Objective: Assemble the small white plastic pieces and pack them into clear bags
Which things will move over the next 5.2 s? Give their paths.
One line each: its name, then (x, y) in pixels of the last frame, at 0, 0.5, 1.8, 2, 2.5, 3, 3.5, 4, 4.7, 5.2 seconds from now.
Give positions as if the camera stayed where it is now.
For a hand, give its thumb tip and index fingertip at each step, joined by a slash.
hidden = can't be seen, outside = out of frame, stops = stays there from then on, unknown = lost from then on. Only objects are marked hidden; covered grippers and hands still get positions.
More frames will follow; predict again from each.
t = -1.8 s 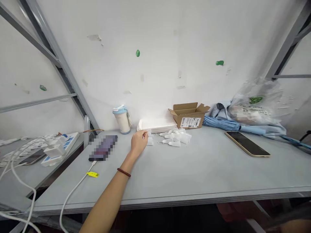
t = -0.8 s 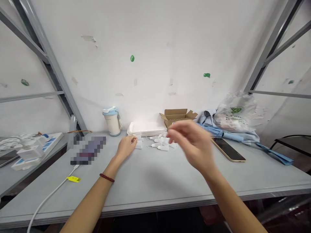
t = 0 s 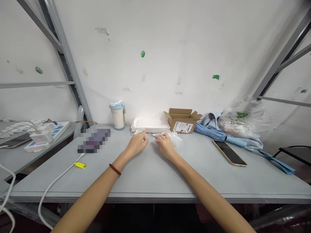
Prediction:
small translucent white dropper bottle: (156, 142) (157, 139) (158, 139) (158, 139) (158, 140) (157, 143) (157, 144) (156, 144) (140, 142) (138, 146)
left hand: (147, 139)/(149, 134) (153, 140)/(155, 141) (156, 140)/(155, 143) (156, 139)/(156, 142) (156, 140)/(155, 142) (156, 144)/(154, 148) (157, 148)/(157, 147) (156, 144)/(153, 148) (135, 136)/(131, 140) (134, 145)/(132, 142)
right hand: (158, 141)/(154, 139) (160, 139)/(156, 138) (159, 139)/(158, 144) (159, 138)/(159, 144) (159, 139)/(158, 144) (156, 143)/(157, 148) (157, 141)/(157, 146) (159, 141)/(159, 148) (164, 145)/(162, 143) (165, 149)/(162, 145)

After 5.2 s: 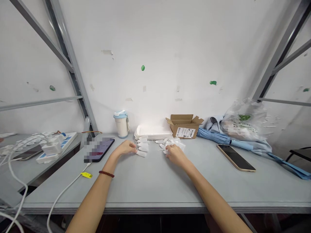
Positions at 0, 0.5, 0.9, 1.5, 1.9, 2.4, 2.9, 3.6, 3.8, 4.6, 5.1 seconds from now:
small translucent white dropper bottle: (165, 151) (164, 151) (161, 149) (158, 151) stops
left hand: (138, 152)/(136, 150) (142, 154)/(138, 153) (152, 147)/(149, 151) (156, 147)/(154, 151) stops
right hand: (168, 155)/(166, 151) (167, 154)/(165, 151) (162, 152)/(161, 150) (161, 154)/(159, 151) (161, 153)/(159, 150) (161, 153)/(159, 150) (161, 155)/(158, 152) (161, 151)/(158, 149) stops

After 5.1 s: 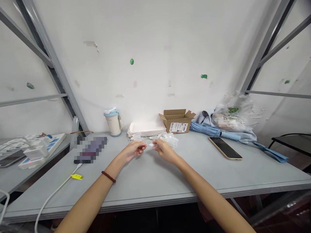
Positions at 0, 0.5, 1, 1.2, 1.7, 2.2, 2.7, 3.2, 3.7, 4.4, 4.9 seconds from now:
small translucent white dropper bottle: (151, 146) (153, 145) (153, 146) (152, 147) (153, 148) (151, 145) (151, 145) (147, 144) (137, 148) (134, 154) (139, 152)
left hand: (147, 144)/(145, 148) (149, 143)/(148, 147) (149, 146)/(149, 149) (150, 147)/(148, 150) (151, 148)/(149, 152) (149, 144)/(147, 148) (152, 150)/(150, 151) (144, 143)/(143, 145) (134, 138)/(133, 140) (131, 140)/(130, 141) (142, 152)/(142, 152)
right hand: (155, 148)/(152, 146) (156, 146)/(153, 145) (157, 147)/(153, 146) (156, 148)/(153, 146) (155, 149)/(152, 148) (154, 146)/(151, 145) (153, 147)/(150, 146) (151, 146)/(150, 141) (156, 142)/(155, 138) (156, 141)/(153, 137) (156, 142)/(151, 139)

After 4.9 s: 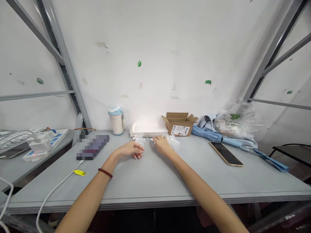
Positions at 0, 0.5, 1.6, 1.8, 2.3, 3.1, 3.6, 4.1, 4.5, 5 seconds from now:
left hand: (144, 152)/(144, 152) (145, 145)/(147, 140) (145, 147)/(147, 143) (145, 146)/(147, 141) (146, 140)/(146, 141) (151, 143)/(148, 146) (150, 142)/(149, 145) (150, 142)/(148, 145) (150, 142)/(149, 145) (149, 144)/(146, 147)
right hand: (157, 143)/(153, 140) (157, 144)/(154, 142) (158, 143)/(154, 140) (156, 141)/(153, 138) (155, 138)/(153, 137) (157, 136)/(157, 139) (158, 136)/(158, 140) (158, 136)/(157, 140) (157, 137)/(156, 141) (153, 140)/(152, 143)

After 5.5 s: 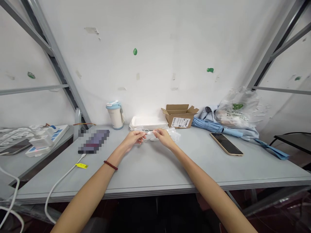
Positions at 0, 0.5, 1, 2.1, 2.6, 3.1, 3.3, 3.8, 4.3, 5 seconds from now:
small translucent white dropper bottle: (151, 133) (151, 133) (154, 132) (153, 139) (153, 136) (152, 130) (151, 132) (150, 133) (149, 133) (149, 137)
left hand: (148, 134)/(147, 136) (148, 134)/(146, 137) (147, 133)/(145, 136) (134, 135)/(132, 139) (130, 132)/(129, 137) (144, 132)/(144, 134) (143, 130)/(143, 133) (145, 132)/(145, 135) (145, 132)/(145, 134) (146, 136)/(144, 140)
right hand: (153, 131)/(152, 134) (154, 131)/(154, 134) (157, 130)/(157, 134) (157, 141)/(154, 139) (156, 136)/(153, 134) (155, 130)/(153, 131) (154, 130)/(153, 132) (154, 130)/(152, 133) (154, 131)/(152, 134) (153, 133)/(155, 140)

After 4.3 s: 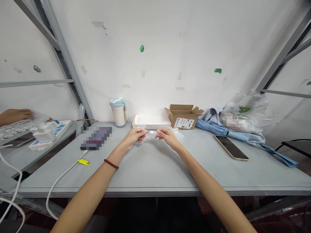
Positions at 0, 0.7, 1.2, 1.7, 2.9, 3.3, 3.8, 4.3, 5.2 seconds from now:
small translucent white dropper bottle: hidden hidden hidden hidden (165, 135) (166, 134) (165, 136) (165, 136) (156, 132)
left hand: (148, 131)/(148, 133) (149, 136)/(147, 139) (149, 135)/(148, 138) (148, 132)/(148, 134) (135, 130)/(135, 134) (140, 131)/(139, 131) (142, 131)/(142, 131) (137, 127)/(138, 130) (147, 133)/(149, 132)
right hand: (157, 131)/(155, 134) (156, 132)/(157, 140) (157, 131)/(158, 138) (160, 128)/(162, 136) (166, 137)/(164, 134) (165, 138)/(164, 133) (165, 140)/(165, 138) (169, 139)/(167, 137) (158, 133)/(156, 135)

